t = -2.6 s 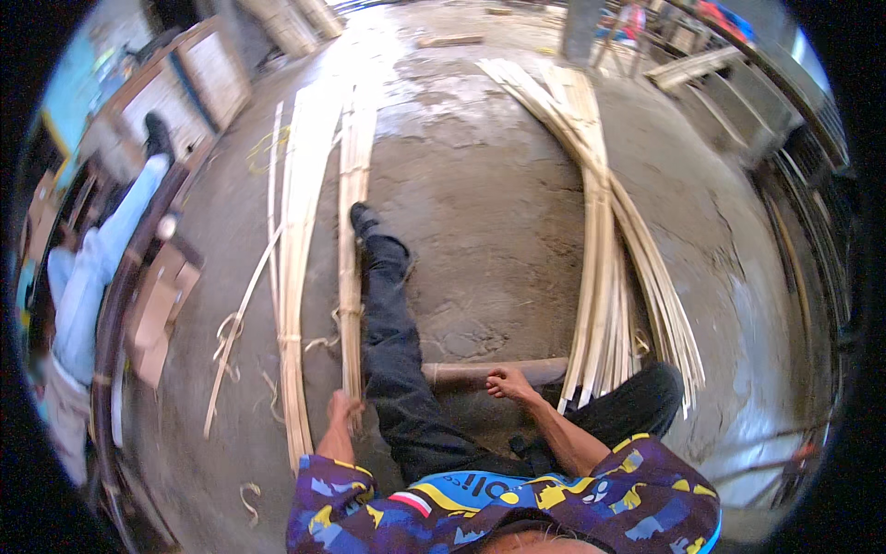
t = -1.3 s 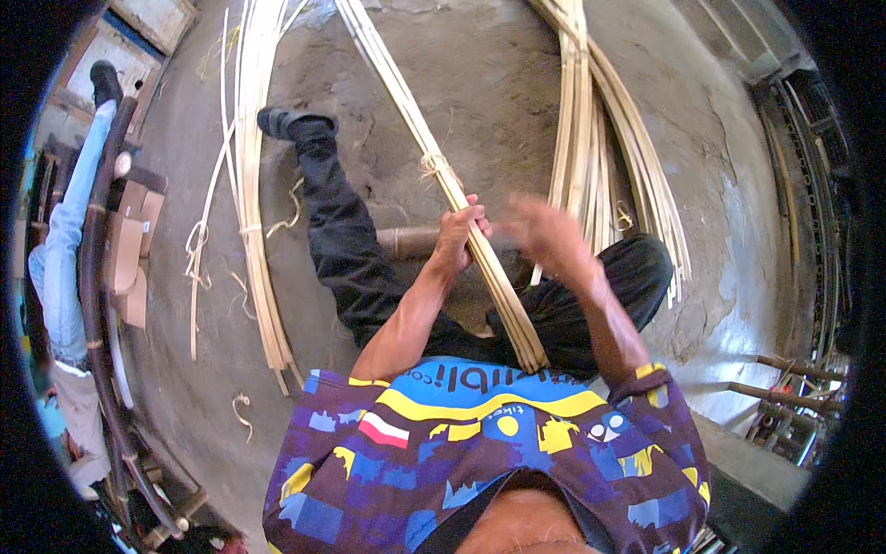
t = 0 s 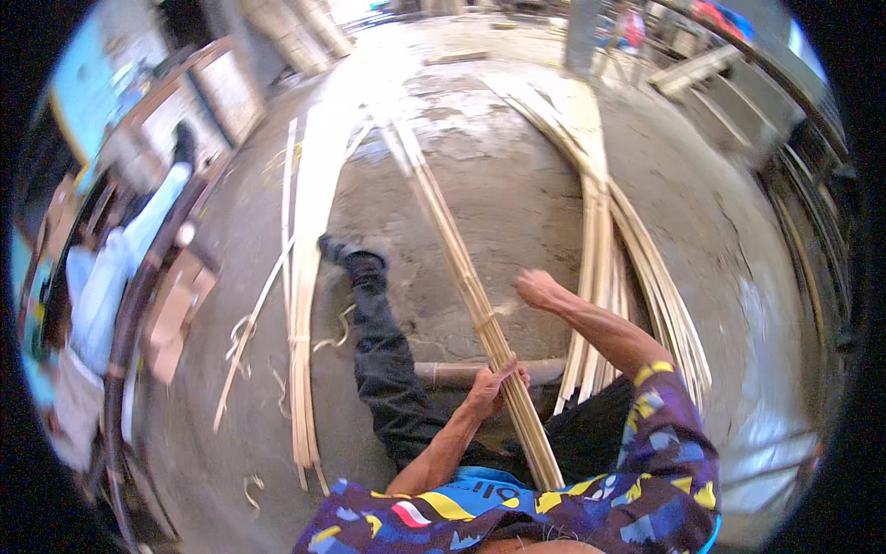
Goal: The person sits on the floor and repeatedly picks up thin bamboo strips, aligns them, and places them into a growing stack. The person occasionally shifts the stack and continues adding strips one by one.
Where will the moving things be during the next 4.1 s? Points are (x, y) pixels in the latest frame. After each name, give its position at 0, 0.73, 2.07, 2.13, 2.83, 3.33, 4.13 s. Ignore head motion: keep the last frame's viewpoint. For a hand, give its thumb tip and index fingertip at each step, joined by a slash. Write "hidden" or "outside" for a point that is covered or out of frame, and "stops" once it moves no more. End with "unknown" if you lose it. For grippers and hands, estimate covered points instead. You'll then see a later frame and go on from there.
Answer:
bundle of bamboo strips: (464, 270) (458, 256) (472, 295) (468, 283) (485, 267) (484, 241) (459, 232)
thin bamboo tie: (487, 320) (466, 311) (471, 239) (497, 258) (646, 375) hidden hidden
left hand: (512, 360)/(520, 369) (501, 356)/(500, 359) (491, 349)/(488, 342) (491, 348)/(485, 339) (501, 349)/(504, 354) (520, 281)/(518, 291) (491, 316)/(490, 323)
right hand: (520, 299)/(522, 300) (480, 319)/(483, 317) (484, 284)/(490, 285) (529, 230)/(526, 238) (631, 381)/(630, 378) (704, 366)/(711, 354) (479, 388)/(487, 378)

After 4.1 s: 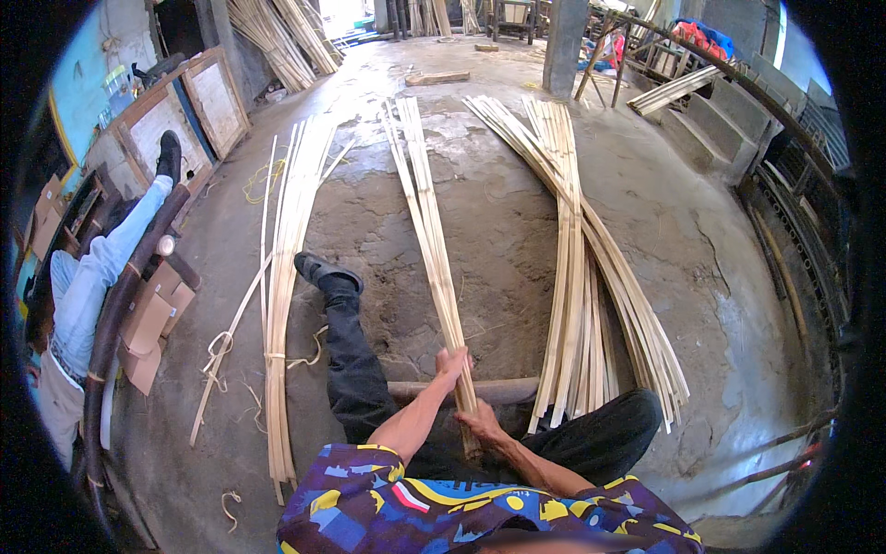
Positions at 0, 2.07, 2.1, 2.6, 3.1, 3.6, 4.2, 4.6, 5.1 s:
bundle of bamboo strips: (435, 256) (443, 221) (444, 222) (438, 249) (449, 257) (455, 286) (459, 284) (459, 263) (460, 262)
single bamboo strip: hidden hidden hidden hidden (439, 255) (462, 287) (425, 278) (406, 269) (408, 261)
left hand: (467, 341)/(465, 347) (455, 266)/(465, 279) (457, 278)/(466, 290) (460, 348)/(460, 353) (459, 362)/(464, 372) (446, 402)/(441, 412) (469, 404)/(463, 409) (434, 381)/(441, 384) (427, 376)/(435, 382)
right hand: (455, 412)/(463, 402) (454, 339)/(460, 336) (455, 349)/(461, 347) (446, 384)/(455, 376) (445, 393)/(460, 378) (453, 421)/(471, 422) (485, 412)/(495, 413) (485, 370)/(492, 361) (461, 373)/(457, 372)

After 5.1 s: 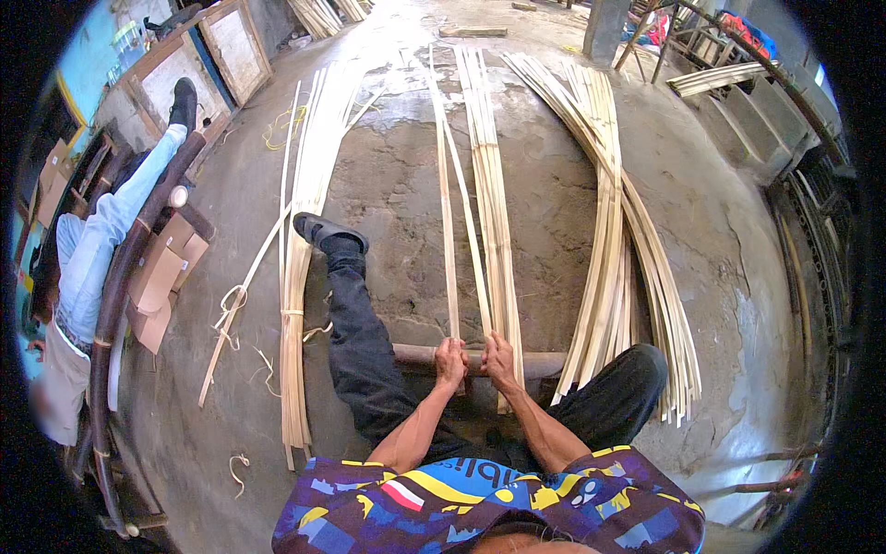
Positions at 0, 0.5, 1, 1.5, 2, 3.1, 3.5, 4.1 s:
bundle of bamboo strips: (496, 222) (496, 222) (496, 222) (498, 217) (502, 220) (507, 237) (506, 231) (504, 230)
left hand: (454, 341)/(461, 347) (458, 356)/(466, 363) (455, 359)/(446, 363) (488, 390)/(483, 378) (509, 376)/(494, 368) (512, 388)/(507, 375) (521, 376)/(506, 370) (518, 379)/(502, 370)
right hand: (489, 340)/(485, 338) (480, 345)/(478, 348) (477, 364)/(486, 356) (509, 361)/(515, 350) (519, 360)/(528, 352) (526, 360)/(533, 355) stops

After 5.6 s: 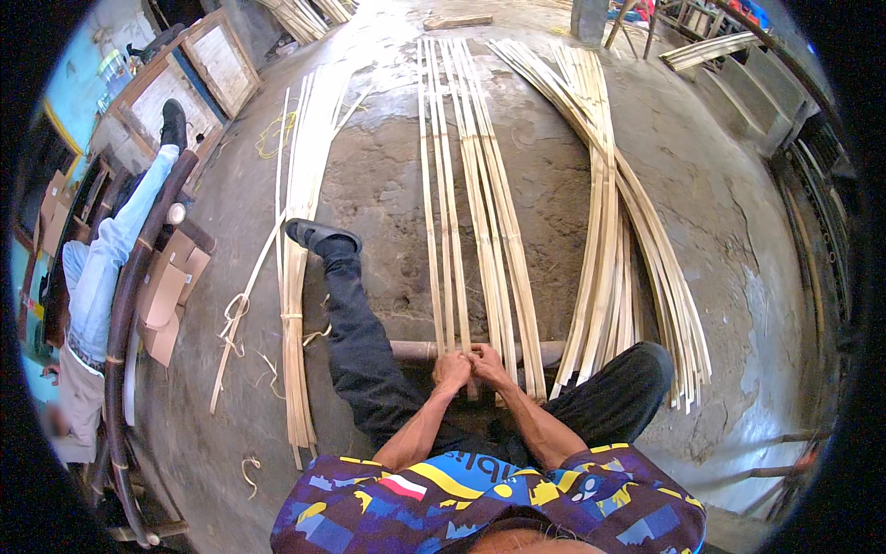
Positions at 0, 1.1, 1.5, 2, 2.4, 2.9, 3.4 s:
left hand: (465, 361)/(462, 353) (476, 386)/(470, 341) (463, 374)/(465, 341) (449, 353)/(436, 329) (446, 352)/(436, 325) (447, 355)/(437, 327) (439, 333)/(438, 324)
right hand: (465, 351)/(470, 350) (471, 334)/(480, 325) (460, 339)/(463, 341) (451, 344)/(460, 322) (449, 344)/(459, 322) (451, 355)/(455, 334) (440, 344)/(443, 335)

